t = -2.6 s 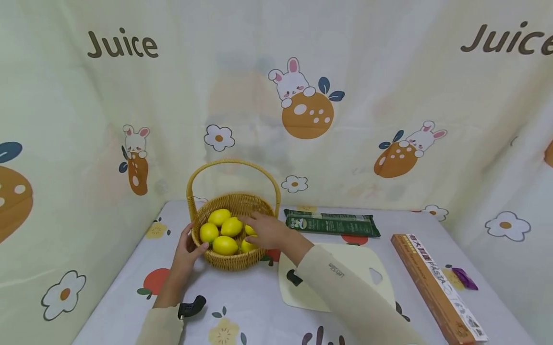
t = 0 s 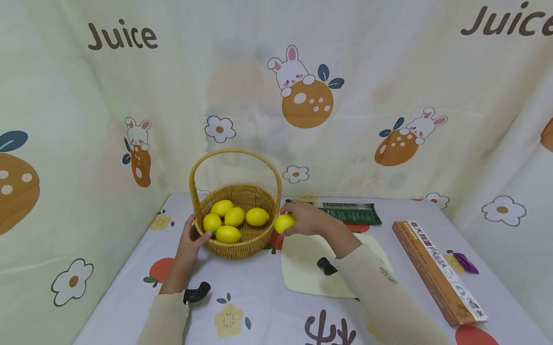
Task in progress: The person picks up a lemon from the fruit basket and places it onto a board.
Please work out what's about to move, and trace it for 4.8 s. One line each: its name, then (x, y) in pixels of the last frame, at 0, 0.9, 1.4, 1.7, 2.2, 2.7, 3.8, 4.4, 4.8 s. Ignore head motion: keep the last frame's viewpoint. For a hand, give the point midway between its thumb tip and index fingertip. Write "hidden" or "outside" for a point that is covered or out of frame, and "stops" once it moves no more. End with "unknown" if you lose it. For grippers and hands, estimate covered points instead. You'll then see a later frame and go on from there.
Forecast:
yellow lemon: (284, 223) (303, 233) (302, 235) (302, 236) (303, 243) stops
right hand: (290, 224) (308, 234) (306, 234) (305, 234) (305, 232) (288, 227) (238, 229) stops

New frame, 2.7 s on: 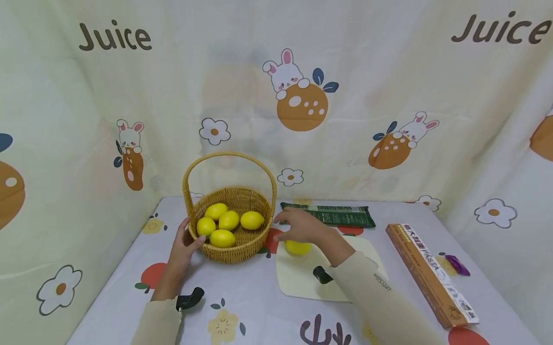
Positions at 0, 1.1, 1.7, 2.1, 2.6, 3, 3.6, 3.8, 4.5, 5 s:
yellow lemon: (222, 239) (221, 239) (221, 239) (223, 239) (228, 234) (237, 230) (247, 226) (252, 224) (279, 225) (300, 229)
right hand: (283, 230) (232, 232) (233, 235) (234, 235) (239, 233) (247, 229) (257, 225) (262, 223) (288, 226) (308, 229)

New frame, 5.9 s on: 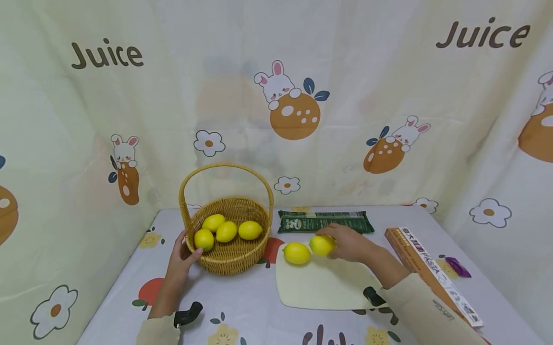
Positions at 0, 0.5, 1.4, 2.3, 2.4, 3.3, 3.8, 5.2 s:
right hand: (329, 244) (333, 248) (336, 251) (331, 242) (330, 241) (296, 229) (258, 234) (209, 240)

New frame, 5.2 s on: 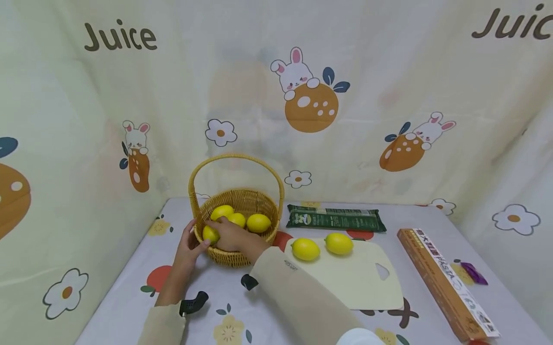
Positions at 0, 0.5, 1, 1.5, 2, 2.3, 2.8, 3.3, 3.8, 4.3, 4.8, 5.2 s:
yellow lemon: (210, 234) (214, 241) (219, 242) (230, 240) (238, 235) (243, 232) (257, 226) (280, 225) (305, 229) (329, 234) (350, 240) (367, 247)
right hand: (218, 231) (220, 239) (226, 236) (243, 237) (251, 236) (255, 233) (267, 226) (288, 226) (314, 230) (338, 235) (358, 240) (374, 247)

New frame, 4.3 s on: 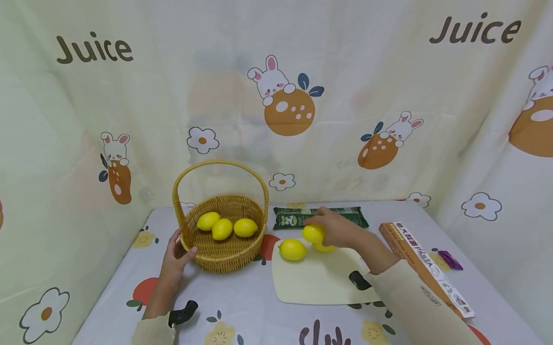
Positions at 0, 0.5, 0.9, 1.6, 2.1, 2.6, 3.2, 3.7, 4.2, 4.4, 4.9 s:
yellow lemon: (314, 233) (334, 237) (350, 242) (359, 248) stops
right hand: (322, 233) (342, 237) (357, 242) (364, 246) (336, 236) (282, 225) (249, 226) stops

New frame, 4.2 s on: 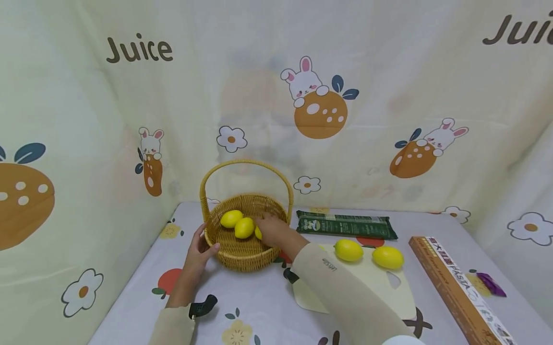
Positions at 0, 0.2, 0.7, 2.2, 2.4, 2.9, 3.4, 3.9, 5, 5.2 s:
yellow lemon: (259, 232) (259, 233) (259, 230) (308, 280) (308, 285) (309, 286) (309, 278) (309, 278) hidden hidden
right hand: (267, 225) (268, 226) (269, 228) (313, 278) (315, 283) (314, 283) (304, 270) (277, 248) (248, 232) (248, 230)

